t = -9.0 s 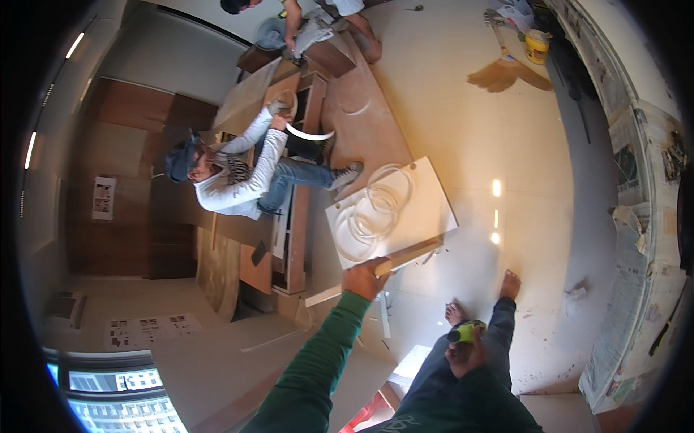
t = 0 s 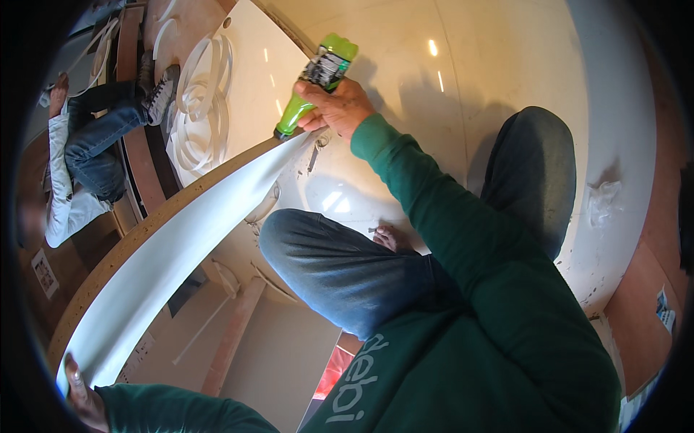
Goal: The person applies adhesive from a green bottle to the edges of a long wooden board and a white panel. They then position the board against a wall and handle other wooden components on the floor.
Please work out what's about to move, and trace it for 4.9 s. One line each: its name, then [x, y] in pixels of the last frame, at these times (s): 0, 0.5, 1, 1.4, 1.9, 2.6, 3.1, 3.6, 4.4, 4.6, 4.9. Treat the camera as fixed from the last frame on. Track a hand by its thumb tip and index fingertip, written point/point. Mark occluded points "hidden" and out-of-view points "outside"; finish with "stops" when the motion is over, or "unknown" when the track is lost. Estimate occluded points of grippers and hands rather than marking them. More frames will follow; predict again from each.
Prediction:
green plastic bottle with black label: [318, 80] [319, 79] [334, 81] [279, 76] [280, 79] [308, 82] [305, 86] [259, 88] [236, 92] [249, 88] [193, 93]
white laminated board with bare edge: hidden [173, 242] [177, 236] [158, 261] [159, 258] [163, 251] [162, 253] [149, 266] [134, 285] [134, 282] [141, 282]
right hand: [299, 87]/[301, 94] [301, 89]/[305, 93] [316, 86]/[323, 90] [248, 95]/[261, 100] [249, 96]/[262, 99] [286, 91]/[292, 96] [278, 93]/[283, 103] [225, 103]/[237, 111] [198, 117]/[218, 123] [213, 110]/[233, 115] [155, 134]/[184, 128]

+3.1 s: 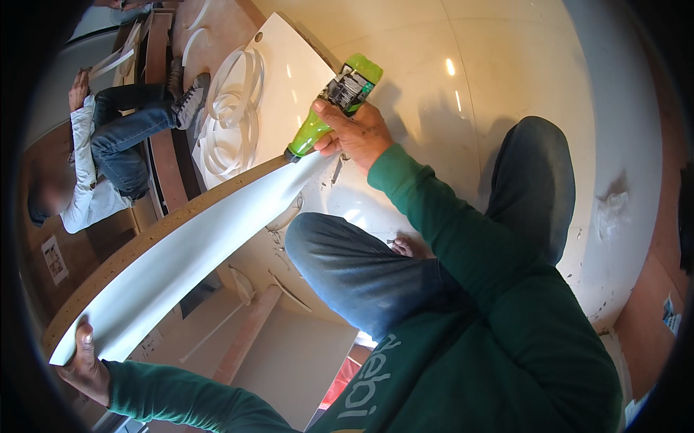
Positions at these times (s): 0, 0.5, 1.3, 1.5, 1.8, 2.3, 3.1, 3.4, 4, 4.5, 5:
green plastic bottle with black label: [338, 102] [302, 99] [286, 100] [296, 99] [251, 96] [242, 98] [357, 100] [327, 99] [198, 107] [140, 109] [132, 99]
white laminated board with bare edge: [190, 245] [177, 253] [163, 268] [163, 265] [170, 265] [167, 266] [165, 260] [161, 262] [137, 281] [131, 280] [123, 276]
left hand: [79, 323]/[64, 311] [87, 321]/[65, 306] [96, 324]/[70, 312] [98, 324]/[71, 309] [94, 322]/[67, 307] [93, 321]/[67, 308] [95, 319]/[69, 303] [102, 327]/[74, 311] [103, 316]/[74, 301] [97, 311]/[73, 298] [89, 305]/[66, 290]
right hand: [315, 106]/[317, 115] [273, 109]/[279, 118] [252, 117]/[266, 126] [265, 113]/[278, 120] [216, 125]/[236, 126] [200, 123]/[217, 133] [335, 100]/[339, 107] [308, 101]/[308, 111] [160, 146]/[186, 148] [106, 170]/[133, 157] [98, 164]/[123, 152]

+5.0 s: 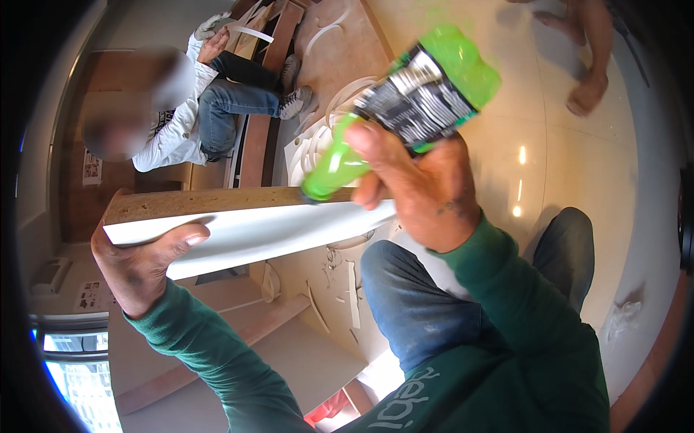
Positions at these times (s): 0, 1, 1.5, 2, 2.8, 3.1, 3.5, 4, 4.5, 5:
green plastic bottle with black label: [407, 110] [286, 118] [173, 112] [186, 96] [123, 82] [249, 124] [185, 103] [186, 106] [113, 115] [336, 116]
white laminated board with bare edge: [266, 225] [232, 268] [225, 274] [223, 271] [225, 281] [223, 289] [226, 291] [224, 283] stops
left hand: [206, 230]/[169, 199] [222, 246]/[174, 213] [220, 250]/[164, 212] [215, 246]/[166, 207] [221, 246]/[170, 210] [221, 257]/[167, 206] [224, 261]/[170, 200] [218, 253]/[165, 209] [218, 262]/[166, 214] [222, 257]/[171, 225]
right hand: [357, 132]/[353, 132] [238, 159]/[259, 146] [132, 158]/[167, 130] [135, 129]/[175, 110] [76, 135]/[139, 72] [208, 144]/[233, 110] [150, 129]/[183, 110] [151, 138]/[182, 106] [76, 171]/[127, 136] [322, 106]/[307, 125]

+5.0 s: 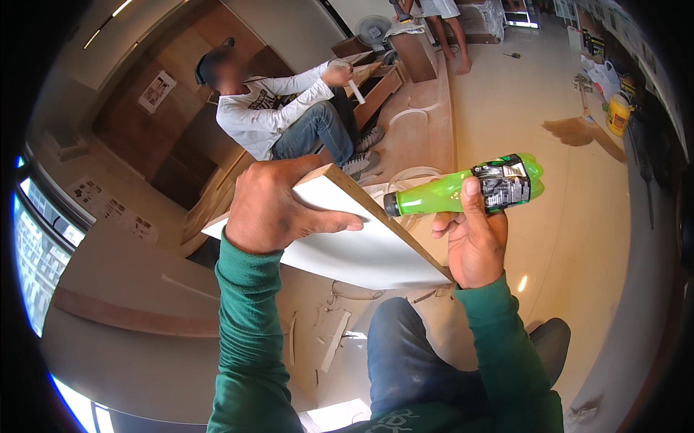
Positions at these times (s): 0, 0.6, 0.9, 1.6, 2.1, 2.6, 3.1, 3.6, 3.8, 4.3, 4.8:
green plastic bottle with black label: [475, 187] [471, 138] [468, 137] [469, 123] [468, 111] [472, 142] [481, 186] [487, 151] [485, 171] [482, 203] [481, 176]
white laminated board with bare edge: [345, 249] [345, 247] [343, 249] [339, 254] [338, 250] [336, 252] [344, 244] [355, 240] [361, 239] [362, 241] [367, 245]
left hand: [356, 229]/[321, 187] [355, 228]/[327, 168] [355, 229]/[326, 168] [353, 230]/[325, 175] [354, 226]/[321, 176] [353, 226]/[318, 174] [356, 223]/[323, 179] [359, 224]/[322, 181] [361, 224]/[327, 180] [357, 228]/[321, 188] [348, 231]/[312, 184]
right hand: [478, 180]/[452, 184] [497, 121]/[450, 128] [458, 138]/[429, 123] [453, 122]/[433, 116] [492, 88]/[454, 106] [457, 145]/[440, 134] [474, 187]/[460, 169] [460, 155]/[446, 150] [464, 172]/[449, 172] [468, 203]/[458, 204] [452, 183]/[441, 179]

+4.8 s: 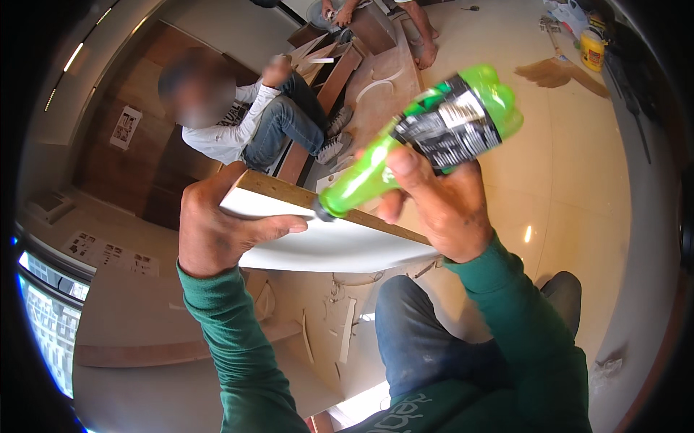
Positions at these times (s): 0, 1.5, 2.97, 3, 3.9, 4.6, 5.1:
green plastic bottle with black label: [428, 135] [377, 139] [413, 140] [418, 145] [451, 162] [457, 179] [456, 181]
white laminated board with bare edge: [325, 238] [311, 246] [305, 238] [307, 241] [325, 230] [331, 231] [324, 231]
left hand: [300, 228]/[257, 188] [302, 239]/[250, 185] [310, 240]/[259, 198] [311, 240]/[259, 204] [308, 223]/[269, 180] [295, 214]/[259, 182] [278, 213]/[248, 172]
right hand: [389, 153]/[384, 150] [400, 102]/[368, 133] [410, 141]/[383, 125] [417, 148]/[389, 126] [423, 176]/[415, 166] [435, 185]/[427, 182] [435, 181]/[422, 180]

